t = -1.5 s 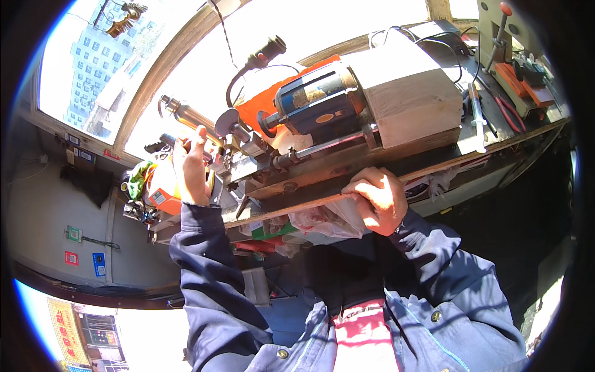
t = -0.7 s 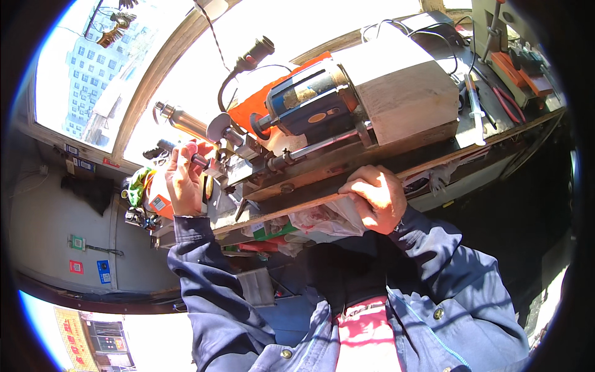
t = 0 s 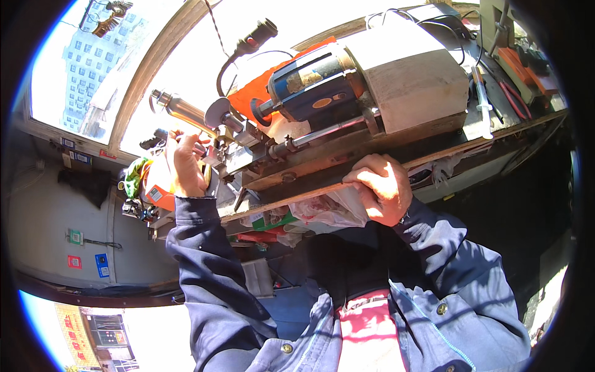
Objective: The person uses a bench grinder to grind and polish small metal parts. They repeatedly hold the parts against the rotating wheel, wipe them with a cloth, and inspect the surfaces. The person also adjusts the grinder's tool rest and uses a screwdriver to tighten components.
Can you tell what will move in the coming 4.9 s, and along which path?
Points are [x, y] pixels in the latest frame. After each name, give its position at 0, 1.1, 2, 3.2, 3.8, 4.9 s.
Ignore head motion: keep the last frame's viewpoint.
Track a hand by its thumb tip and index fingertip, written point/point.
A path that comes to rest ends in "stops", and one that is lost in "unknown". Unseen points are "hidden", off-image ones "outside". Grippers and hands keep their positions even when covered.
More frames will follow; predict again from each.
left hand: [191, 132]/[185, 128] [184, 140]/[191, 126] [164, 150]/[188, 128] [171, 152]/[184, 125] [180, 137]/[189, 136] [187, 126]/[190, 139]

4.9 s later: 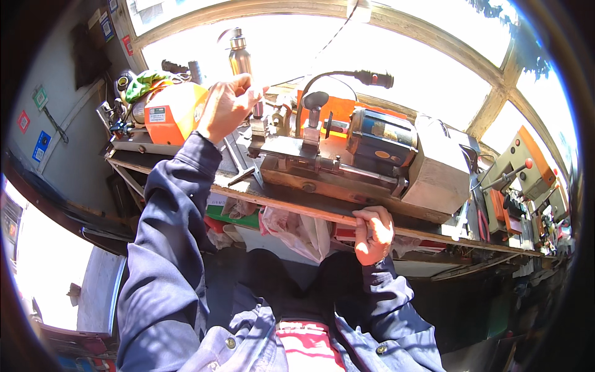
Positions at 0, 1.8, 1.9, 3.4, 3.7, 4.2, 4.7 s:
metal clamp wing knob: [255, 94] [240, 90] [242, 91] [256, 84] stops
left hand: [262, 83]/[250, 94] [255, 84]/[252, 83] [254, 87]/[255, 83] [332, 113]/[335, 106] [311, 104]/[321, 103] [310, 114]/[320, 113] [308, 123]/[311, 112]

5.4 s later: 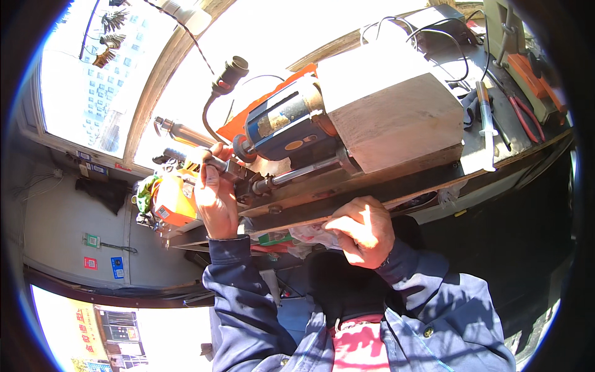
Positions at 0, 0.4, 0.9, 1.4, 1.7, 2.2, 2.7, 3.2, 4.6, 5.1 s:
metal clamp wing knob: [206, 160] [201, 155] [206, 153] [211, 151] [215, 146] [218, 140] [220, 138] [213, 143] [235, 129] [235, 129]
left hand: [206, 166]/[214, 148] [213, 164]/[209, 150] [219, 161]/[218, 151] [223, 157]/[223, 153] [219, 157]/[227, 141] [224, 158]/[230, 149] [216, 166]/[218, 147] [214, 169]/[209, 150] [261, 225]/[241, 214] [292, 235]/[287, 230]
right hand: [343, 231]/[332, 226] [341, 233]/[332, 226] [346, 226]/[336, 222] [348, 220]/[337, 220] [349, 218]/[337, 217] [349, 216]/[339, 217] [350, 215]/[338, 216] [351, 222]/[336, 217] [423, 240]/[419, 230] [350, 198]/[341, 196]

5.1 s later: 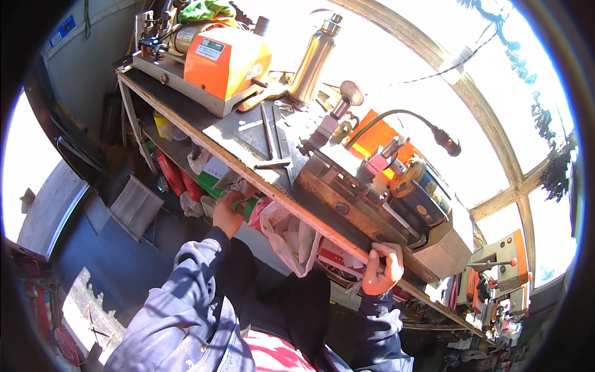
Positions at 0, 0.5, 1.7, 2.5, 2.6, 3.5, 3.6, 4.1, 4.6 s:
dirty gray cloth rag: hidden hidden [378, 149] [357, 161] [363, 171] [370, 184] [382, 183] [384, 181] [400, 174]
left hand: [242, 205]/[241, 197] [247, 186]/[237, 175] [390, 156]/[383, 134] [366, 168]/[379, 149] [365, 180]/[379, 160] [372, 198]/[404, 183] [377, 199]/[410, 186] [382, 199]/[412, 185] [390, 187]/[424, 168]

